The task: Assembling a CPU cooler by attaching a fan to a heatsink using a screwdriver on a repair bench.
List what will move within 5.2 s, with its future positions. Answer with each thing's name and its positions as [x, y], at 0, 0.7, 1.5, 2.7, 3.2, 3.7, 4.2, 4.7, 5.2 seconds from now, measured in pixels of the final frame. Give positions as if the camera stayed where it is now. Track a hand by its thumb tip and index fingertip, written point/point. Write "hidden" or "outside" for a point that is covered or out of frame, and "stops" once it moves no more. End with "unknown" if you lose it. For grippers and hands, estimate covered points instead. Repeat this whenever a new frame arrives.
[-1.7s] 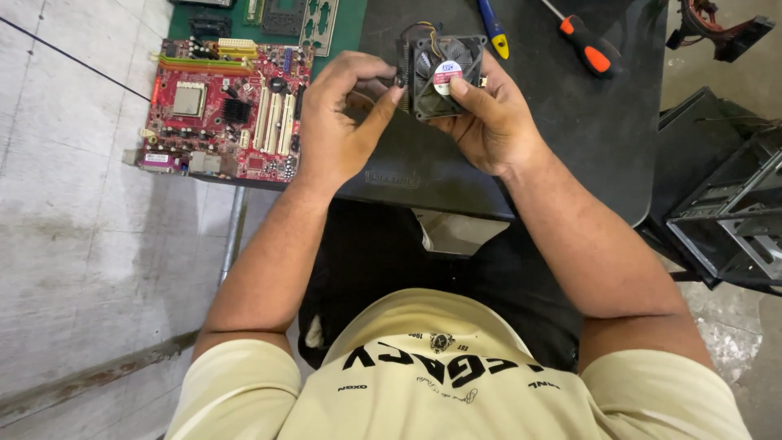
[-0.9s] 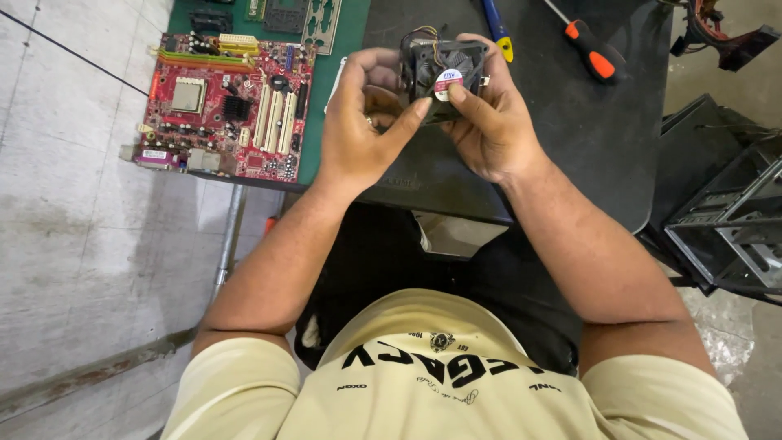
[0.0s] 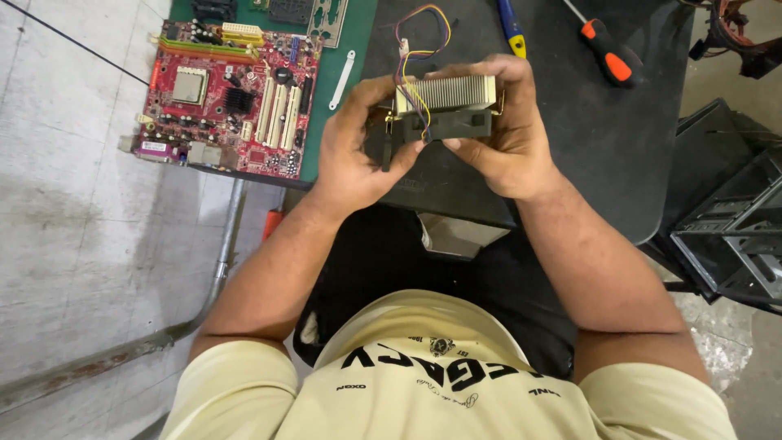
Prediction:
black cooling fan with wires: [446, 125] [434, 113] [465, 34] [487, 16] outside [506, 13] [490, 28] stops
finned aluminum heatsink: [445, 94] [429, 86] [503, 34] [478, 47] [483, 42] [474, 46] [458, 53] [458, 55] [458, 48]
left hand: [422, 140]/[401, 86] [421, 136]/[397, 89] [454, 31]/[489, 12] [461, 13]/[485, 18] [475, 40]/[472, 33] [470, 51]/[477, 29] [445, 2]/[496, 22] [451, 9]/[483, 15] [453, 12]/[474, 19]
right hand: [446, 138]/[474, 77] [437, 132]/[449, 63] [459, 72]/outside [483, 59]/outside outside [492, 49]/outside [487, 65]/outside stops

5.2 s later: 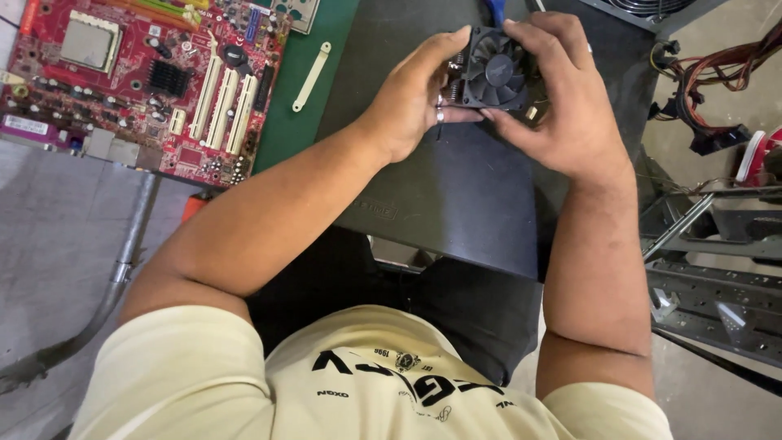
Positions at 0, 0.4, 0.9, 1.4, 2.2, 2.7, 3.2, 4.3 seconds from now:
black cooling fan with wires: [497, 68] [507, 66] [522, 61] [497, 62] [492, 59] [489, 61] [486, 56] [438, 22]
finned aluminum heatsink: [461, 78] [469, 71] [493, 44] [481, 32] [462, 42] [456, 46] [470, 57] [448, 52]
left hand: [467, 39]/[481, 48] [475, 61]/[488, 42] [484, 93]/[500, 8] [502, 86]/[481, 25] [499, 78]/[482, 39] [495, 74]/[483, 40] [481, 64]/[478, 35] [429, 11]/[447, 20]
right hand: [486, 108]/[512, 25] [494, 103]/[522, 22] [511, 94]/[546, 18] [490, 88]/[530, 42] [490, 98]/[514, 26] [491, 98]/[509, 25] [493, 101]/outside [509, 99]/[502, 98]

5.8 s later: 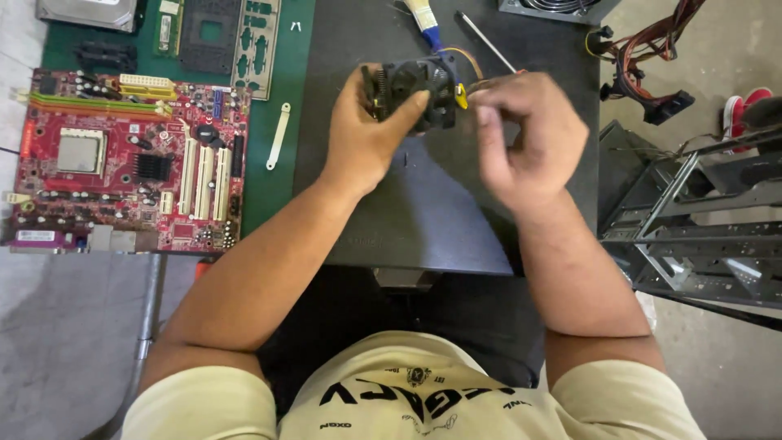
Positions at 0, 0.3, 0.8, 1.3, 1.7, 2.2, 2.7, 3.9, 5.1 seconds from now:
black cooling fan with wires: [423, 94] [436, 101] [438, 103] [441, 108] [436, 103] [358, 63] [365, 55] [387, 110] [391, 68]
finned aluminum heatsink: [391, 93] [421, 76] [421, 76] [427, 82] [417, 76] [350, 75] [387, 80] [424, 122] [389, 83]
small black screw: [406, 159] [406, 159] [406, 159] [406, 159] [406, 159] [406, 159] [406, 163] [454, 104] [443, 93]
left hand: [423, 96]/[405, 87] [442, 117]/[416, 83] [440, 118]/[409, 77] [444, 124]/[413, 75] [438, 116]/[411, 86] [350, 65]/[344, 46] [350, 59]/[370, 43] [371, 104]/[416, 92] [385, 76]/[372, 76]
right hand: [486, 99]/[480, 100] [510, 66]/[508, 69] [491, 87]/[493, 85] [487, 84]/[499, 85] [479, 74]/[477, 82] [440, 126]/[435, 125] [411, 165]/[407, 166] [469, 105]/[473, 102] [450, 97]/[455, 103]

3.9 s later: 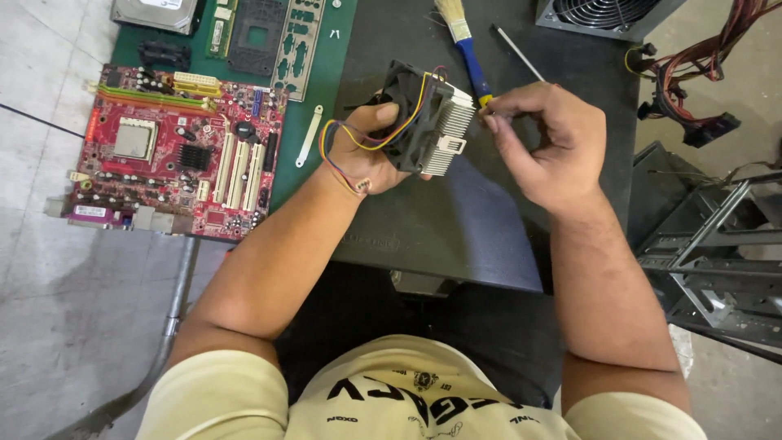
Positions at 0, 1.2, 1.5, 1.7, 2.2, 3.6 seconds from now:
black cooling fan with wires: [412, 116] [417, 76] [415, 83] [416, 82] [404, 76] [421, 88]
finned aluminum heatsink: [447, 130] [414, 90] [411, 96] [411, 93] [399, 86] hidden
orange and black screwdriver: [525, 61] [525, 61] [525, 61] [525, 61] [525, 61] [510, 157]
small black screw: [479, 114] [465, 103] [435, 121] [417, 126] hidden hidden
left hand: [396, 110]/[442, 100] [411, 83]/[400, 83] [416, 87]/[400, 89] [419, 86]/[398, 90] [402, 78]/[388, 82] [414, 74]/[404, 56]
right hand: [490, 115]/[495, 112] [473, 106]/[477, 112] [440, 123]/[442, 126] [429, 128]/[424, 129] [401, 132]/[398, 119] [664, 98]/[651, 102]

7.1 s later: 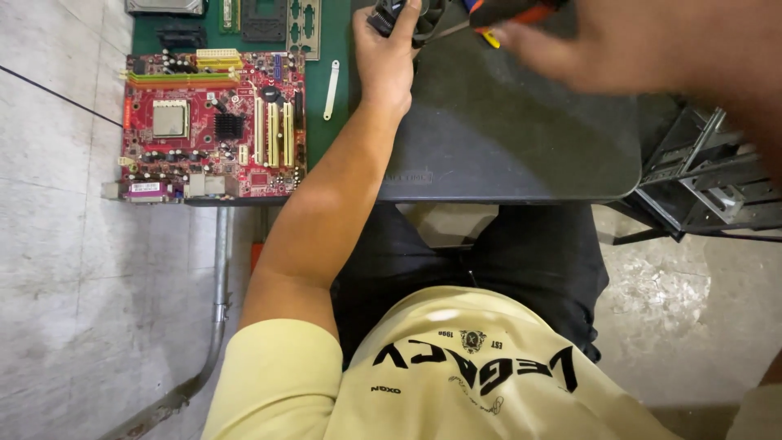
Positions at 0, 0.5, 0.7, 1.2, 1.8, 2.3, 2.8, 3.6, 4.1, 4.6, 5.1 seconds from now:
black cooling fan with wires: [415, 15] [405, 10] [420, 5] [440, 3] [445, 9] [445, 3] [444, 1] [455, 9] [460, 12] [462, 19] outside
finned aluminum heatsink: hidden [377, 12] [390, 8] outside [415, 2] outside outside outside outside [444, 0] outside
orange and black screwdriver: hidden hidden [546, 58] [622, 43] [609, 35] [596, 21] [633, 15] [606, 75] [609, 77] [618, 72] [523, 121]
left hand: [413, 4]/[394, 14] [404, 2]/[380, 6] [421, 3]/[393, 4] [437, 11]/[410, 7] [446, 17]/[423, 8] [447, 15]/[419, 8] [453, 19]/[415, 7] [464, 25]/outside [469, 30]/[430, 4] [470, 36]/[433, 13] outside

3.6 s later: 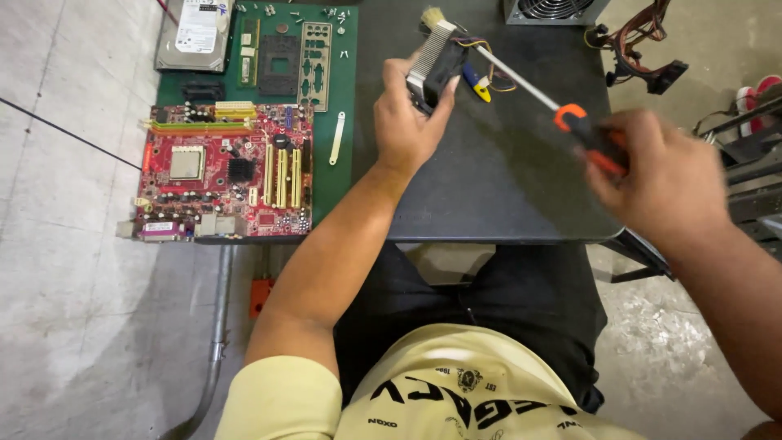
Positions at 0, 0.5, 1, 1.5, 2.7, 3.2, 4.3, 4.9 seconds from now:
black cooling fan with wires: [445, 71] [449, 73] [451, 79] [368, 55] [391, 56] [408, 58] [429, 39] [422, 50]
finned aluminum heatsink: [429, 56] [433, 58] [435, 64] [349, 61] [409, 70] [421, 75] [424, 68] [419, 76]
orange and black screwdriver: [582, 127] [584, 129] [591, 125] [510, 166] [489, 160] stops
left hand: [453, 84]/[417, 63] [458, 88]/[423, 66] [458, 93]/[426, 74] [368, 52]/[348, 59] [374, 46]/[398, 44] [401, 46]/[405, 35] [403, 79]/[420, 38] [406, 51]/[407, 36]
right hand: [582, 159]/[611, 125] [583, 154]/[600, 132] [589, 134]/[596, 150] [515, 175]/[521, 156] [458, 48]/[454, 39] [468, 39]/[469, 42] [484, 23]/[479, 34] [472, 31]/[475, 37]

